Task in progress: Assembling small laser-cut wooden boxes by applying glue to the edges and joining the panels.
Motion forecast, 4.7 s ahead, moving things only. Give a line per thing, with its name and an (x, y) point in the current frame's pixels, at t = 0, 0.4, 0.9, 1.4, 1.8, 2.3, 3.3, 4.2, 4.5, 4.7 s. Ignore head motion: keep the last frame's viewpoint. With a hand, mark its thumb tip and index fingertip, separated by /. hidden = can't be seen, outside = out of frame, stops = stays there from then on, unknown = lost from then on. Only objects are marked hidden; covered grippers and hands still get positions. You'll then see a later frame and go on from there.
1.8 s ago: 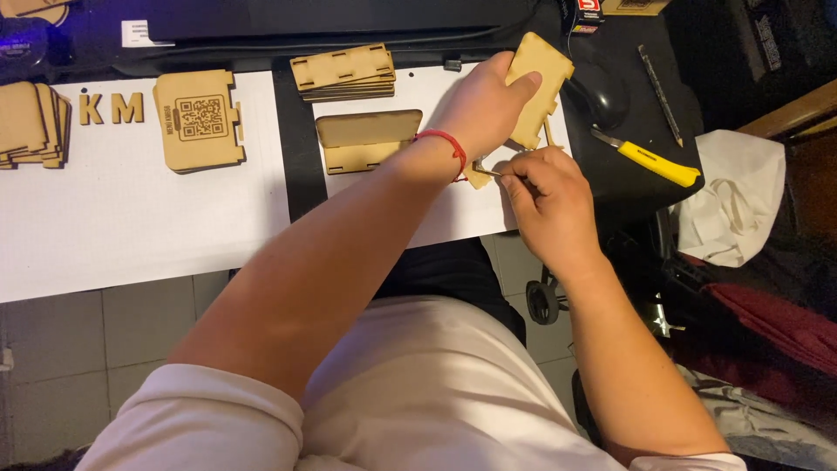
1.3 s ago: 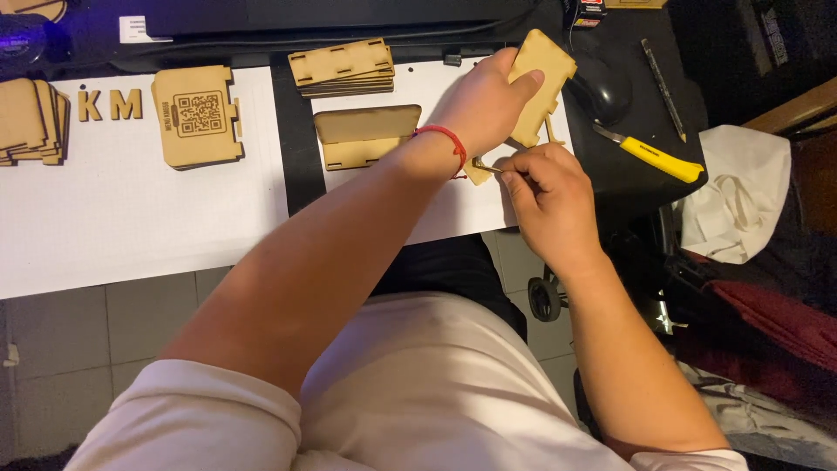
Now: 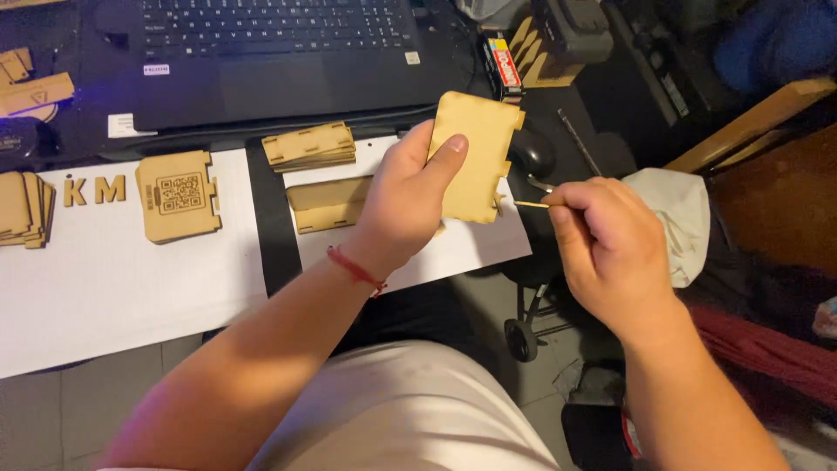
plain wooden panel with three tabs: (473, 157) (482, 159) (484, 160) (493, 164) (492, 166) (493, 168) (494, 167) (483, 174) (495, 201) (497, 205)
small wooden glue applicator stick: (532, 204) (518, 222) (524, 223) (523, 236) (525, 244) (536, 236) (530, 231) (536, 247) (533, 241) (517, 248)
left hand: (458, 138)/(476, 140) (466, 138)/(489, 139) (468, 141)/(495, 139) (477, 148)/(497, 153) (477, 148)/(501, 147) (478, 146)/(500, 149) (481, 148)/(504, 150) (468, 149)/(498, 153) (484, 177)/(510, 194) (486, 178)/(514, 192)
right hand: (559, 205)/(554, 206) (543, 222)/(537, 222) (550, 222)/(542, 223) (550, 231)/(544, 237) (554, 241)/(545, 242) (567, 232)/(560, 238) (563, 227)/(553, 233) (565, 245)/(556, 241) (550, 245)/(543, 241) (540, 246)/(532, 250)

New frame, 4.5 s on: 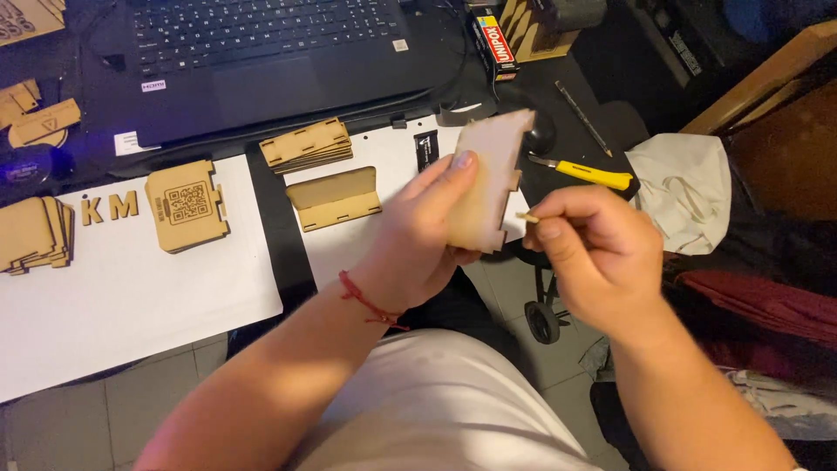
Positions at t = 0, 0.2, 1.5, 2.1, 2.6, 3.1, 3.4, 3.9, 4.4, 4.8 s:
plain wooden panel with three tabs: (487, 181) (488, 184) (491, 177) (506, 186) (509, 196) (518, 206) (521, 208) (525, 206) (530, 213) (529, 217)
small wooden glue applicator stick: (528, 217) (513, 226) (553, 236) (547, 234) (542, 237) (548, 246) (559, 243) (560, 226) (550, 248) (530, 247)
left hand: (472, 157)/(502, 172) (473, 158)/(506, 169) (478, 165)/(468, 178) (482, 160)/(499, 172) (489, 166)/(521, 184) (505, 172)/(523, 204) (509, 176)/(521, 206) (514, 178)/(527, 208) (520, 179)/(531, 238) (515, 188)/(533, 256)
right hand: (545, 220)/(539, 216) (535, 222)/(528, 226) (586, 227)/(573, 226) (568, 234)/(554, 235) (559, 244)/(552, 238) (565, 251)/(574, 247) (578, 249)/(579, 249) (584, 231)/(588, 229) (569, 259)/(570, 251) (546, 261)/(545, 249)

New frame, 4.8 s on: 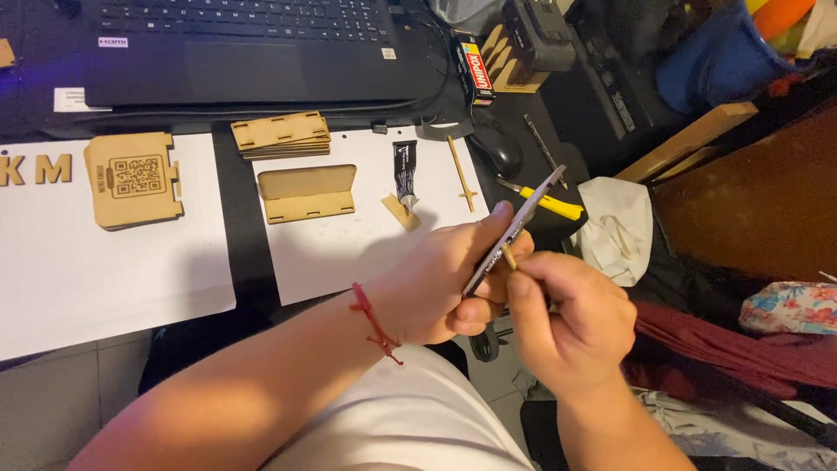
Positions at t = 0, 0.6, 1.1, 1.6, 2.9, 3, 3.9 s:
plain wooden panel with three tabs: (514, 230) (514, 225) (516, 228) (519, 235) (490, 227) (463, 204) (436, 143)
small wooden glue applicator stick: (510, 259) (509, 284) (515, 280) (524, 320) (580, 250) (579, 226) (422, 219)
left hand: (506, 201)/(513, 267) (493, 183)/(506, 227) (494, 183)/(497, 237) (498, 188)/(496, 233) (462, 186)/(476, 228) (436, 174)/(455, 225) (415, 119)/(434, 135)
right hand: (524, 273)/(524, 262) (533, 291)/(529, 288) (543, 285)/(527, 283) (548, 313)/(527, 321) (597, 258)/(584, 246) (592, 229)/(582, 226) (434, 225)/(429, 218)

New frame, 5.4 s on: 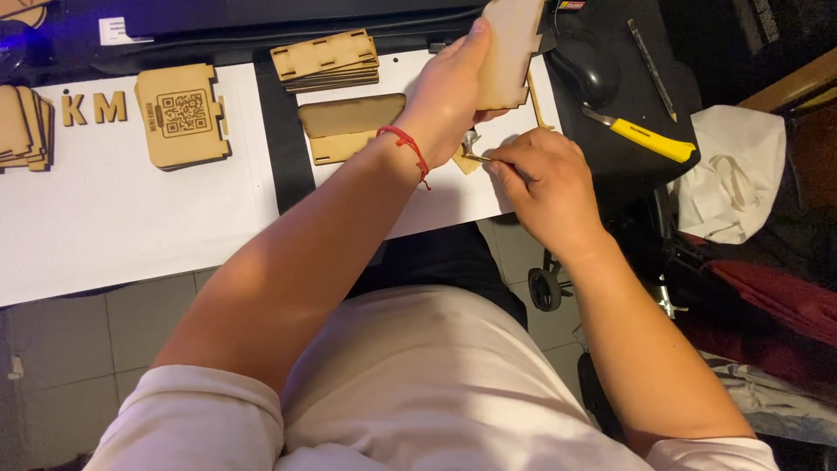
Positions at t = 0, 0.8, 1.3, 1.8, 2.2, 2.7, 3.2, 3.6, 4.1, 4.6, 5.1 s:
plain wooden panel with three tabs: (507, 50) (521, 39) (505, 42) (509, 40) (466, 22) (397, 153) (377, 169) (355, 183) (353, 193) (378, 206) (400, 205)
small wooden glue applicator stick: (479, 158) (498, 153) (480, 159) (487, 135) (552, 96) outside outside (539, 65) (507, 105) (507, 94) (563, 60)
left hand: (478, 21)/(506, 41) outside/(516, 2) (474, 7)/(504, 24) outside/(503, 2) outside/(486, 30) (360, 106)/(418, 113) (340, 134)/(386, 125) (317, 147)/(366, 160) (311, 158)/(373, 163) (343, 171)/(392, 174) (393, 215)/(393, 215)
right hand: (493, 165)/(490, 156) (516, 160)/(513, 155) (494, 167)/(493, 162) (505, 147)/(502, 143) (564, 103)/(570, 104) (664, 10)/(676, 26) outside (558, 78)/(548, 76) (536, 110)/(534, 141) (532, 77)/(534, 131) (587, 45)/(588, 109)

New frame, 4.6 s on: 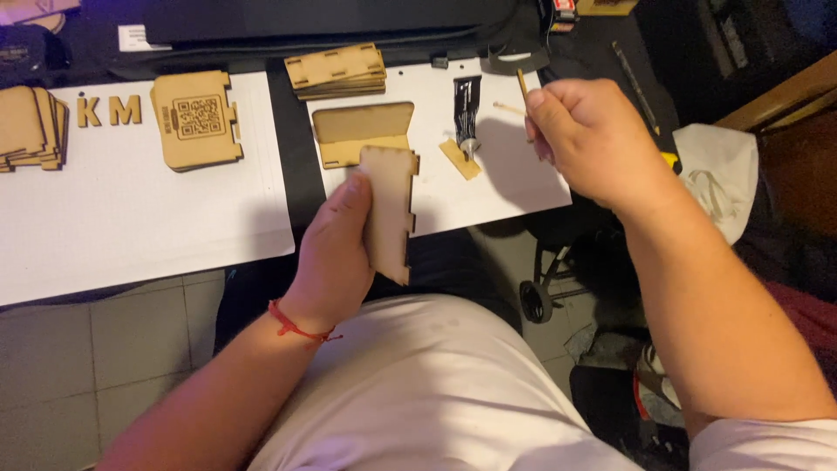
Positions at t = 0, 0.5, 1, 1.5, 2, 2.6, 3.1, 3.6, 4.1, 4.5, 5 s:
plain wooden panel with three tabs: (387, 212) (409, 211) (426, 209) (448, 214) (458, 216) (462, 222) (468, 229) stops
small wooden glue applicator stick: (509, 109) (564, 77) (533, 132) (497, 195) (501, 202) (502, 209) (500, 249) (505, 229) (505, 214) (495, 205) (509, 182)
left hand: (356, 178)/(401, 182) (402, 220)/(402, 219) (414, 160)/(432, 220) (430, 166)/(456, 222) (431, 166)/(467, 210) (435, 170)/(476, 222) (437, 175)/(462, 219) (433, 174)/(470, 213) (439, 171)/(478, 218) (439, 177)/(472, 237) (444, 176)/(493, 223)
right hand: (532, 94)/(533, 143) (585, 64)/(586, 120) outside (520, 204)/(524, 200) (520, 208)/(526, 207) (516, 213)/(531, 212) (518, 252)/(520, 248) (520, 237)/(525, 236) (522, 218)/(526, 229) (509, 205)/(516, 208) (525, 185)/(534, 190)

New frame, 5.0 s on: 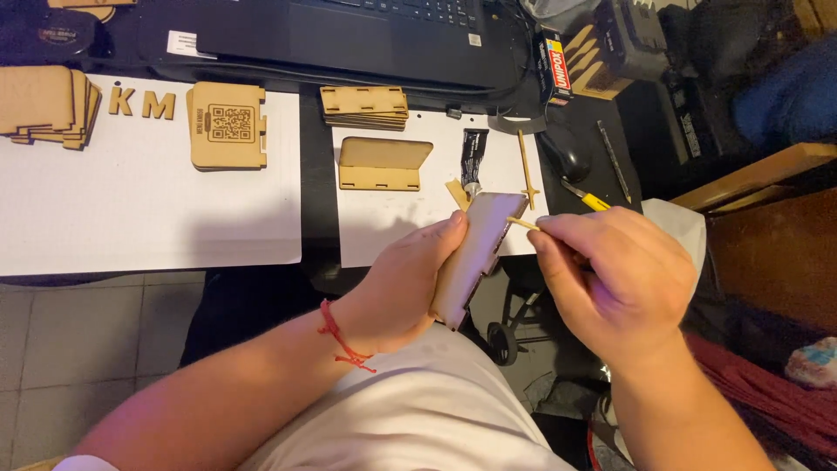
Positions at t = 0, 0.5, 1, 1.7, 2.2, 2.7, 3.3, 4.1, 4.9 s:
plain wooden panel with three tabs: (476, 256) (475, 254) (473, 254) (474, 261) (478, 266) (485, 284) stops
small wooden glue applicator stick: (523, 224) (536, 217) (532, 216) (535, 225) (539, 229) (549, 265) (557, 263) stops
left hand: (461, 211)/(497, 258) (458, 210)/(485, 260) (456, 209)/(477, 250) (459, 216)/(486, 247) (468, 220)/(488, 260) (473, 231)/(493, 276) (472, 231)/(478, 275) (474, 232)/(482, 273) (474, 234)/(475, 276)
right hand: (538, 227)/(544, 233) (546, 219)/(561, 226) (547, 220)/(550, 223) (552, 232)/(542, 230) (558, 235)/(549, 242) (567, 269)/(549, 268) (562, 269)/(566, 263) (571, 273)/(549, 290) (567, 278)/(557, 269)

